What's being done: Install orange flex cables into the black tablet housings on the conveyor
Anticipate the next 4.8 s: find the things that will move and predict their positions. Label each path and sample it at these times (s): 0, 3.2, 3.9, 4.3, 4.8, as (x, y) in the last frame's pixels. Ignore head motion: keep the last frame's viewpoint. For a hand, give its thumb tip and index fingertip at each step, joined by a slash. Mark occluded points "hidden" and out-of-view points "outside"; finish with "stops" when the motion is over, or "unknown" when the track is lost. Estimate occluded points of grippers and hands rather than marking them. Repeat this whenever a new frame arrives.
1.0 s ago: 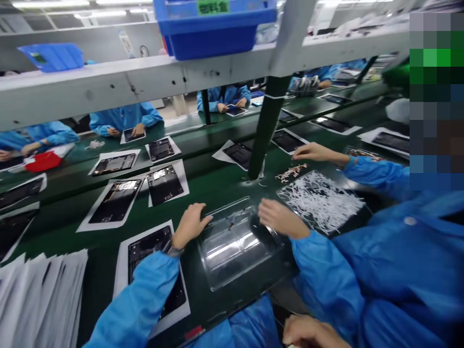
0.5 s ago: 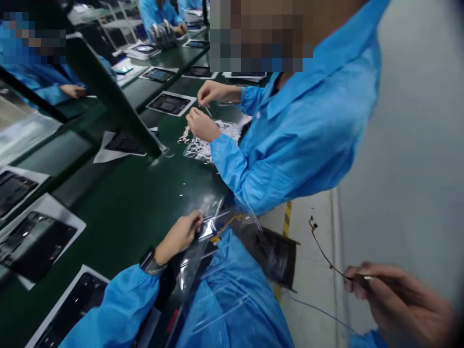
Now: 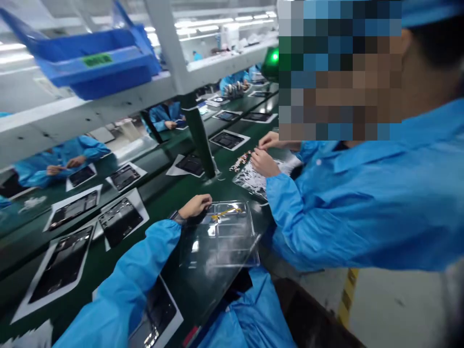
clear plastic tray: (221, 235) (208, 215) stops
orange flex cable: hidden hidden (100, 340) (110, 339) (104, 338)
orange flex cable: (225, 213) (160, 245) stops
left hand: (213, 204)/(212, 208) (122, 264)/(121, 260) (105, 345)/(99, 333) outside/(111, 344) outside

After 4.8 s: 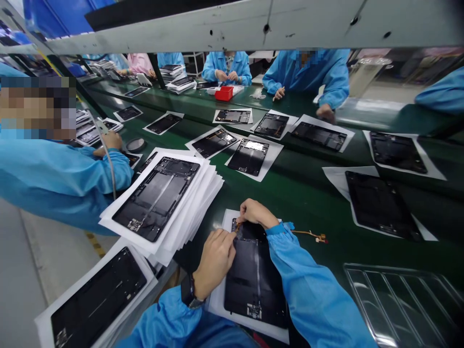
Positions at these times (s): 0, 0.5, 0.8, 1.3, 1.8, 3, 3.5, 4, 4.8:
orange flex cable: (237, 228) (238, 229) (236, 237) (238, 239) (240, 237) (240, 238) (241, 232) (239, 243) (239, 241)
left hand: (231, 242)/(238, 238) (229, 251)/(239, 241) (232, 253)/(239, 250) (234, 256)/(241, 253) (235, 256)/(244, 255) (237, 260)/(245, 254) (240, 272)/(246, 252) (231, 265)/(238, 261) (232, 269)/(233, 251)
right hand: (238, 222)/(243, 219) (238, 224)/(244, 219) (236, 227)/(240, 219) (238, 226)/(243, 217) (240, 226)/(244, 217) (241, 225)/(245, 216) (254, 237)/(254, 242) (245, 258)/(242, 257) (235, 262)/(233, 265)

